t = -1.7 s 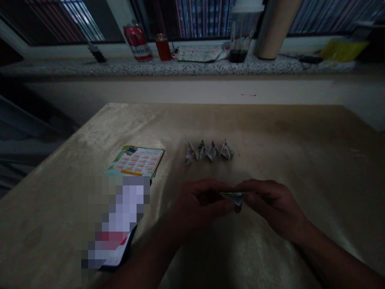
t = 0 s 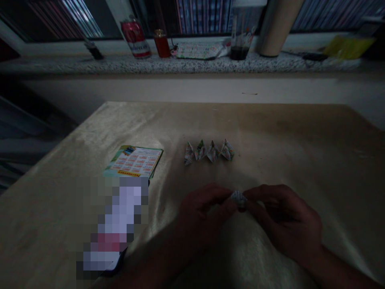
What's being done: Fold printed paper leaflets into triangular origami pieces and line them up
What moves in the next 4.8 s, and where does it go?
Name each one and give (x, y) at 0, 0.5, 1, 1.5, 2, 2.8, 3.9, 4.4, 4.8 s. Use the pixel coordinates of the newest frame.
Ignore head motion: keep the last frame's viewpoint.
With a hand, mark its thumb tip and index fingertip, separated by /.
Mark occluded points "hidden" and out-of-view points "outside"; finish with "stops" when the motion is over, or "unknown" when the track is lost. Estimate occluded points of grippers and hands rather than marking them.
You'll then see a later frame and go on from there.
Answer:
folded paper boat: (238, 198) (238, 201) (237, 201) (234, 199) (233, 196) (237, 208) (239, 199) (242, 200) (239, 191)
left hand: (237, 204)/(240, 202) (237, 208)/(241, 212) (235, 204)/(238, 210) (235, 200)/(235, 195) (232, 200)/(233, 191) (234, 206)/(232, 216) (218, 195)/(227, 195) (211, 201)/(221, 200) (209, 184)/(215, 187)
right hand: (246, 205)/(249, 200) (240, 207)/(247, 227) (235, 206)/(243, 223) (234, 213)/(233, 213) (236, 204)/(237, 210) (237, 204)/(238, 214) (255, 197)/(244, 192) (262, 203)/(255, 197) (259, 191)/(255, 190)

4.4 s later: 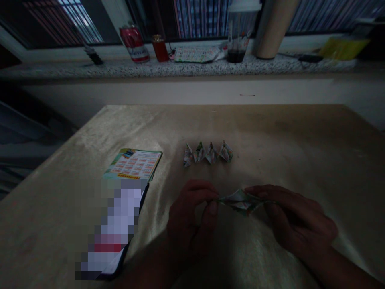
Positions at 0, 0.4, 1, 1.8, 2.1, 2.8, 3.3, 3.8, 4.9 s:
folded paper boat: (240, 201) (237, 192) (237, 189) (234, 199) (233, 200) (238, 211) (240, 212) (238, 204) (238, 202)
left hand: (210, 203)/(220, 201) (208, 186)/(214, 189) (219, 201)/(241, 192) (235, 209)/(239, 201) (232, 204)/(229, 210) (238, 215)/(242, 216) (241, 210)/(243, 218) (236, 206)/(239, 209) (235, 207)/(235, 204)
right hand: (261, 204)/(253, 198) (257, 192)/(253, 190) (249, 182)/(246, 180) (237, 204)/(233, 204) (239, 205)/(239, 211) (246, 215)/(239, 218) (243, 211)/(240, 223) (240, 205)/(235, 207) (235, 206)/(235, 210)

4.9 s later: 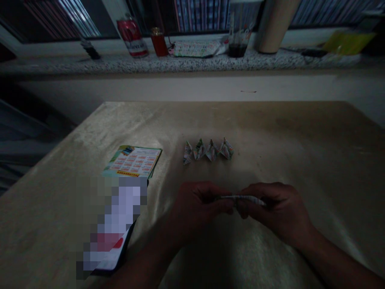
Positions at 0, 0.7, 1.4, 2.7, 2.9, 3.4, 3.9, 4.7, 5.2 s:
folded paper boat: (238, 199) (236, 201) (236, 193) (238, 185) (235, 187) (230, 189) (230, 181) (227, 143) (227, 147)
left hand: (236, 204)/(236, 201) (234, 198)/(237, 202) (232, 198)/(232, 205) (231, 196)/(237, 192) (230, 199)/(231, 195) (226, 195)/(227, 197) (234, 194)/(235, 190) (221, 182)/(223, 174) (222, 183)/(222, 176)
right hand: (235, 203)/(236, 207) (240, 200)/(232, 197) (236, 197)/(236, 196) (240, 192)/(240, 199) (237, 191)/(228, 187) (237, 192)/(236, 198) (232, 202)/(222, 186) (231, 149)/(235, 153) (232, 151)/(233, 155)

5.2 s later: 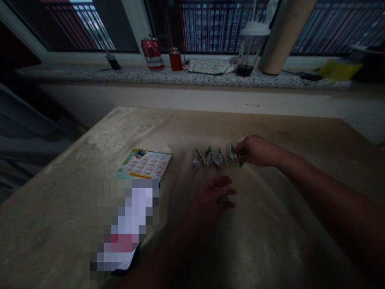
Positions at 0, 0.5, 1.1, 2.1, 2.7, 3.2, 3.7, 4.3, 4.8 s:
folded paper boat: (233, 155) (234, 155) (225, 152) (218, 158) stops
folded paper boat: (235, 161) (235, 161) (226, 157) hidden hidden hidden hidden hidden hidden
printed paper leaflet: (145, 165) (145, 165) (145, 165) (145, 165) (145, 165) (145, 165) (145, 165) (148, 167) (180, 162)
left hand: (232, 188)/(231, 181) (231, 187)/(231, 181) (231, 187)/(230, 182) (225, 183)/(214, 167) (234, 191)/(229, 169) (234, 196)/(234, 180) (228, 221)/(222, 211) (218, 238)/(215, 227) (245, 269)/(239, 239)
right hand: (238, 159)/(239, 163) (237, 161)/(238, 165) (227, 157)/(226, 159) (224, 155)/(227, 161) (225, 156)/(227, 162) (224, 161)/(225, 163) (194, 161)/(191, 160) (171, 172)/(174, 175) (203, 160)/(206, 164)

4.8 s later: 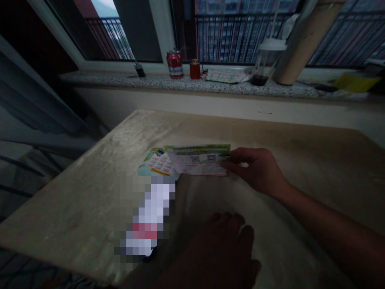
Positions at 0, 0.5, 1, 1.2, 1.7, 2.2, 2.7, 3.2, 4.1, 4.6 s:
printed paper leaflet: (200, 161) (269, 204) (264, 206) (254, 206) (261, 211) (255, 213) stops
left hand: (260, 268)/(253, 239) (244, 211)/(247, 209) (247, 219)/(251, 216) (251, 224)/(259, 221) (251, 225)/(260, 226) (233, 216)/(241, 206) (234, 214)/(239, 204) (235, 214)/(240, 205) (234, 212)/(239, 204) (235, 216)/(238, 202)
right hand: (221, 161)/(222, 164) (276, 207)/(274, 206) (276, 208)/(268, 204) (263, 216)/(256, 208) (265, 221)/(254, 207) (259, 224)/(251, 218) (255, 223)/(247, 217) (254, 223)/(245, 215) (254, 225)/(246, 218) (253, 224)/(244, 215)

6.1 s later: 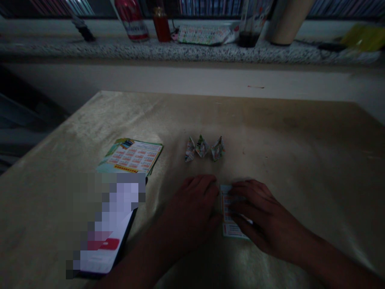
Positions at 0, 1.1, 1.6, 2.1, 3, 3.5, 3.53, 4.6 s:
printed paper leaflet: (232, 212) (233, 212) (233, 210) (238, 212) (238, 209) (239, 210) (240, 210) (239, 201)
left hand: (216, 212)/(220, 198) (229, 218)/(231, 219) (225, 219)/(235, 216) (222, 219)/(233, 217) (230, 236)/(245, 215) (227, 226)/(239, 208) (227, 226)/(239, 207) (237, 222)/(240, 223)
right hand: (236, 219)/(227, 212) (238, 218)/(229, 215) (246, 231)/(234, 221) (266, 233)/(251, 223) (241, 196)/(255, 198) (250, 201)/(241, 201) (250, 202)/(241, 200) (253, 220)/(246, 205)

